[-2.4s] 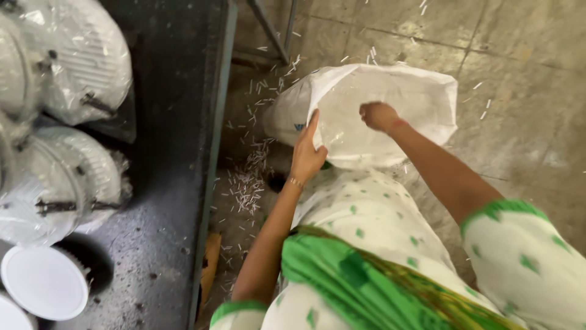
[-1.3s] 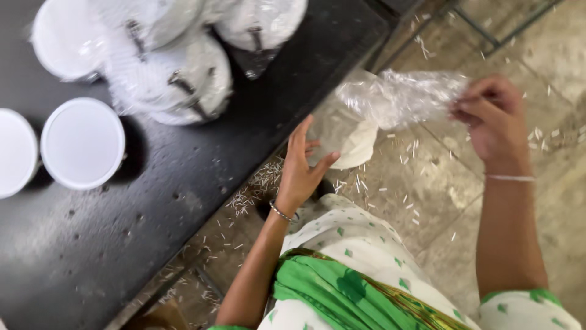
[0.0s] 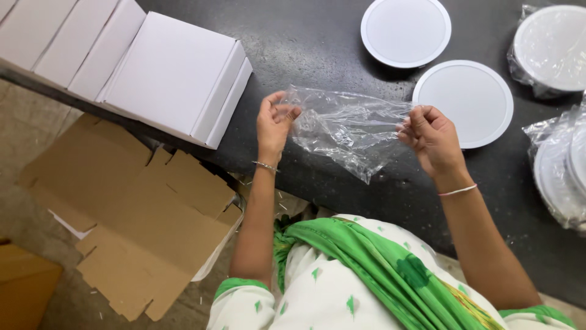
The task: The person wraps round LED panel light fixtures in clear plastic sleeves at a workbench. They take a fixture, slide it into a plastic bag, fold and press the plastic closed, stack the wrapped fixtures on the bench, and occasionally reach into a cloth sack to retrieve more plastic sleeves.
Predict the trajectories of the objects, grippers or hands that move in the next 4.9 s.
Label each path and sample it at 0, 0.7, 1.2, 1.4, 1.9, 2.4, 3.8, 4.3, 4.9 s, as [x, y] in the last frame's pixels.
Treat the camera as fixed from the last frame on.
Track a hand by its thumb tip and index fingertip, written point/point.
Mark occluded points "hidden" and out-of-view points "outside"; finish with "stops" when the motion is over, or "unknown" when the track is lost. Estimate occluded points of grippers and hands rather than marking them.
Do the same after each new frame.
clear plastic sleeve: [346, 128] [352, 126] [327, 139] [336, 136] [329, 131] [306, 134] [330, 128] [339, 119] [344, 115]
round white LED panel light: [462, 104] [462, 104] [462, 104] [462, 104] [462, 104] [462, 104] [464, 152] [399, 166] [391, 154]
left hand: [297, 105]/[281, 90] [299, 120]/[278, 112] [275, 142]/[256, 130] [288, 148]/[267, 133] [285, 145]/[276, 124] [264, 147]/[230, 124] [377, 134]/[367, 117] [400, 162]/[401, 132] [401, 155]/[402, 125]
right hand: [418, 110]/[414, 115] [338, 161]/[361, 94] [343, 141]/[362, 109] [344, 150]/[326, 131] [301, 129]/[300, 89] [332, 154]/[328, 121] [538, 150]/[528, 152] [451, 180]/[441, 173] [439, 168]/[429, 159]

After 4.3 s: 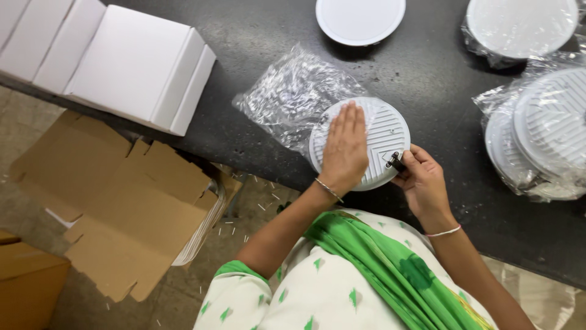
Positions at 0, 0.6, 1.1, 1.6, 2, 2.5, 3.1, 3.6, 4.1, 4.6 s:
clear plastic sleeve: [295, 99] [298, 94] [315, 104] [317, 98] [345, 140] [343, 156] [353, 159] [343, 164] [351, 162] [492, 4]
round white LED panel light: [360, 143] [350, 132] [316, 101] [314, 96] [343, 160] [343, 167] [352, 174] [342, 173] [350, 167] [496, 1]
left hand: [357, 138]/[356, 108] [355, 130]/[355, 101] [359, 161]/[356, 117] [326, 125]/[334, 122] [311, 121]/[314, 119] [327, 125]/[330, 111] [358, 130]/[346, 119] [328, 135]/[337, 130] [329, 133]/[352, 133] [286, 101]/[295, 97]
right hand: [408, 153]/[399, 148] [394, 141]/[386, 134] [358, 114]/[352, 110] [362, 125]/[352, 121] [382, 118]/[370, 112] [356, 136]/[355, 132] [358, 127]/[348, 132] [356, 131]/[348, 136] [354, 142]/[346, 131] [462, 43]/[475, 11]

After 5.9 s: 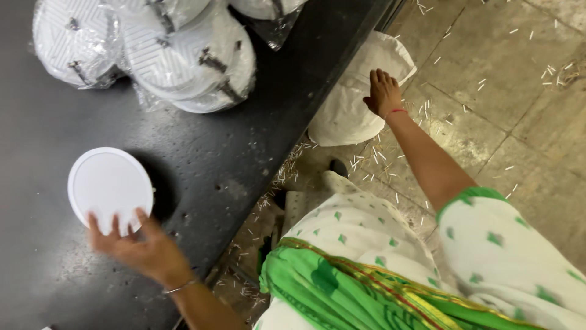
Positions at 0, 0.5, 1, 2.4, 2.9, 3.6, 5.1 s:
white cloth sack: [357, 92] [369, 120] [419, 134] [332, 137] stops
clear plastic sleeve: hidden hidden hidden [400, 83] [173, 209] [103, 275] [160, 256]
left hand: [141, 213]/[94, 217] [340, 130]/[334, 116] [380, 141]/[390, 105] [354, 124]/[353, 108] [117, 245]/[122, 232] [106, 272]/[79, 289] [139, 316]/[140, 323]
right hand: [361, 96]/[371, 64] [384, 175]/[383, 169] [403, 149]/[401, 147] [465, 73]/[464, 51] [219, 156]/[213, 146] [91, 227]/[96, 206] [118, 290]/[74, 276]

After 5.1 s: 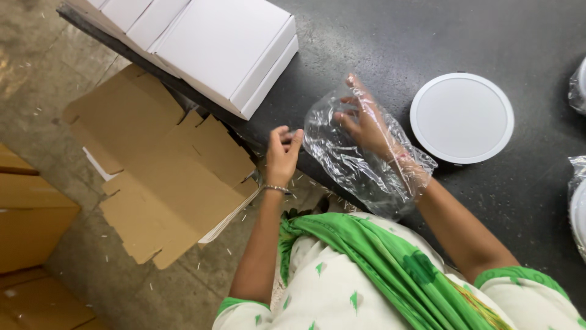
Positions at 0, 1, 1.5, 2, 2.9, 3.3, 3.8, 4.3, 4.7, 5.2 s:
clear plastic sleeve: [366, 154] [342, 141] [341, 136] [358, 120] [390, 119] [391, 117] [392, 107] [419, 164] [418, 174] [439, 186]
round white LED panel light: [461, 118] [461, 118] [465, 119] [476, 178] [408, 147] [383, 109] [388, 104] [409, 182] [412, 186] [430, 200]
left hand: [301, 131]/[286, 127] [338, 131]/[328, 101] [381, 170]/[387, 133] [413, 128]/[407, 113] [461, 158]/[466, 138] [396, 194]/[406, 116] [393, 136]/[405, 137] [388, 127]/[387, 124] [391, 141]/[403, 128] [446, 170]/[434, 140]
right hand: [336, 117]/[351, 77] [361, 171]/[361, 145] [446, 160]/[455, 133] [546, 192]/[536, 189] [449, 169]/[438, 161] [414, 132]/[409, 129] [421, 139]/[413, 132] [440, 151]/[424, 140] [425, 163]/[414, 146] [423, 157]/[413, 153]

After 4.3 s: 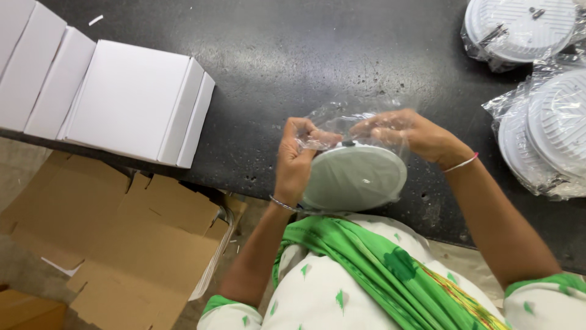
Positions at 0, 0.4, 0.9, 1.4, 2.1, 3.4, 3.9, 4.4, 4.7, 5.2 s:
clear plastic sleeve: [355, 158] [355, 169] [376, 173] [361, 178] [364, 181] hidden hidden hidden [531, 44] [531, 44]
round white LED panel light: [353, 177] [355, 181] [374, 189] [360, 188] [361, 184] hidden hidden hidden [533, 42] [533, 42]
round white LED panel light: hidden hidden hidden hidden outside outside outside outside [295, 31] [346, 140]
round white LED panel light: hidden hidden hidden hidden hidden hidden outside outside [294, 38] [309, 136]
left hand: [317, 132]/[315, 130] [322, 145]/[326, 131] [373, 160]/[354, 135] [347, 150]/[355, 134] [343, 159]/[344, 117] outside outside outside [273, 64]/[255, 44] [300, 166]/[279, 145]
right hand: [372, 137]/[357, 130] [364, 152]/[350, 138] [361, 146]/[353, 144] [358, 141]/[356, 154] [360, 162]/[352, 147] [379, 113]/[380, 110] [394, 121]/[397, 117] [384, 118]/[384, 115] [372, 112]/[376, 106] [380, 150]/[384, 139]

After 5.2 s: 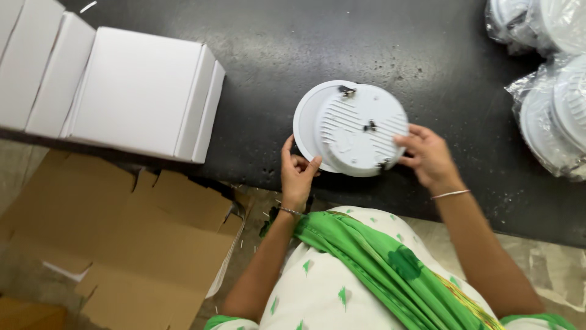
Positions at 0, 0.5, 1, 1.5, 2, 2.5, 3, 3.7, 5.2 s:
white cloth sack: [525, 266] [525, 266] [525, 266] [525, 266] [525, 266] [525, 266] [525, 266] [525, 266] [458, 297]
round white LED panel light: [363, 129] [435, 51] [427, 66] [427, 66] [422, 69] [420, 75] [416, 73] [419, 67] [419, 67]
left hand: [318, 158]/[295, 137] [309, 151]/[297, 140] [277, 124]/[295, 124] [296, 125]/[284, 101] [374, 33]/[382, 60] [372, 75]/[367, 72] [372, 59]/[360, 56] [579, 314]/[556, 312] [452, 273]/[474, 259]
right hand: [400, 138]/[402, 126] [425, 72]/[425, 59] [302, 173]/[304, 135] [361, 164]/[391, 135] [382, 105]/[389, 73] [394, 53]/[418, 22] [456, 148]/[483, 138] outside [424, 321]/[434, 314]

